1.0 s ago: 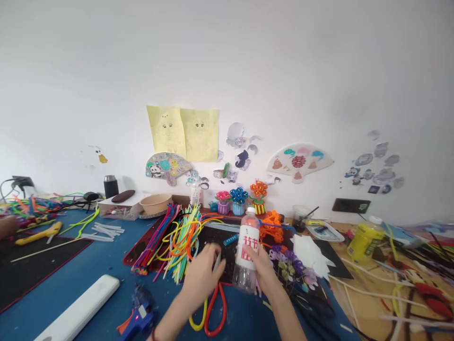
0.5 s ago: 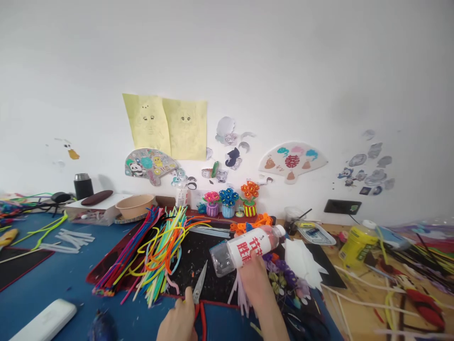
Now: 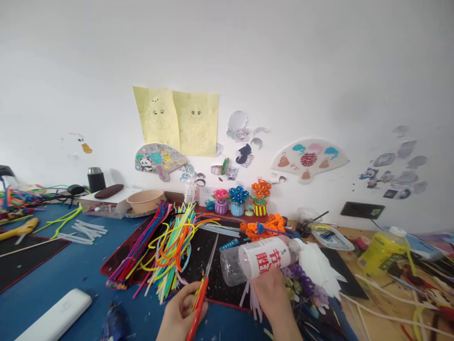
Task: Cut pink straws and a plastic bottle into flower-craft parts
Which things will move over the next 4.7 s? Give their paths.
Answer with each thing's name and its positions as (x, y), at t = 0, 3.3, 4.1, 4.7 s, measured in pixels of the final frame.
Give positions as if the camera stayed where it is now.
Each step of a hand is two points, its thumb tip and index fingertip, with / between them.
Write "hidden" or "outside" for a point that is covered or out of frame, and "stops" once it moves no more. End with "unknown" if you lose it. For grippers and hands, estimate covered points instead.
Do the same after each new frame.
clear plastic bottle with red-and-white label: (260, 259) (215, 278) (181, 280) (188, 286)
scissors with red and yellow handles: (203, 286) (189, 287) (129, 294) (150, 289)
left hand: (210, 299)/(202, 288) (215, 284)/(197, 263) (165, 278)/(162, 261) (173, 275)/(165, 263)
right hand: (272, 260)/(259, 244) (215, 311)/(208, 261) (213, 314)/(208, 273) (206, 340)/(196, 299)

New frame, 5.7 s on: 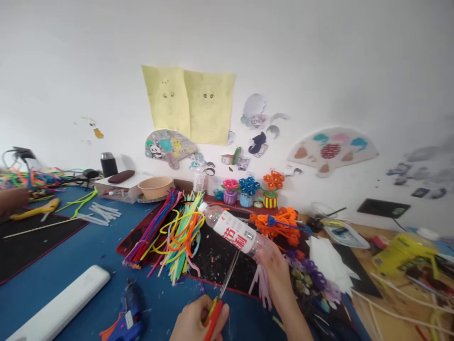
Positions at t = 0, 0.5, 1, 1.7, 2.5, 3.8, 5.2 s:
clear plastic bottle with red-and-white label: (236, 232) (234, 235) (234, 234) (262, 291) (235, 260) (242, 253) (240, 253)
scissors with red and yellow handles: (219, 299) (221, 302) (219, 302) (213, 265) (210, 268) (195, 291) (195, 290)
left hand: (228, 303)/(214, 326) (231, 303)/(219, 327) (233, 307)/(213, 327) (226, 274)/(212, 277) (227, 275)/(216, 272) (205, 300)/(192, 315) (206, 298)/(190, 313)
right hand: (261, 250)/(261, 238) (261, 250)/(261, 239) (261, 249)/(260, 238) (277, 245)/(276, 234) (226, 281)/(228, 256) (247, 276)/(251, 252) (248, 279)/(248, 255)

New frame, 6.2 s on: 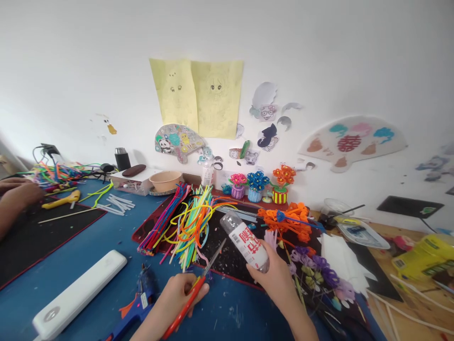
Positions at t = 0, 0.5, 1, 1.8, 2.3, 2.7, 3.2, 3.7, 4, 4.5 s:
clear plastic bottle with red-and-white label: (245, 242) (248, 272) (255, 285) stops
scissors with red and yellow handles: (199, 281) (197, 300) (196, 321) (199, 303) (199, 301) (198, 300) (197, 300) (200, 299) (200, 298) (199, 296)
right hand: (253, 265)/(257, 244) (261, 296)/(270, 267) (256, 307)/(277, 295) (254, 309)/(272, 291) stops

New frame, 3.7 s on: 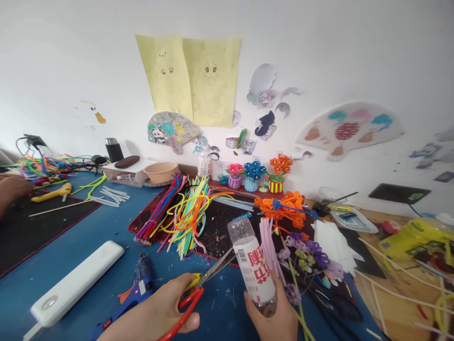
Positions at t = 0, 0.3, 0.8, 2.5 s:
scissors with red and yellow handles: (196, 284) (196, 283) (195, 281) (189, 290)
left hand: (203, 319)/(201, 292) (201, 313)/(193, 302) (202, 295)/(180, 297) (204, 299)/(176, 313)

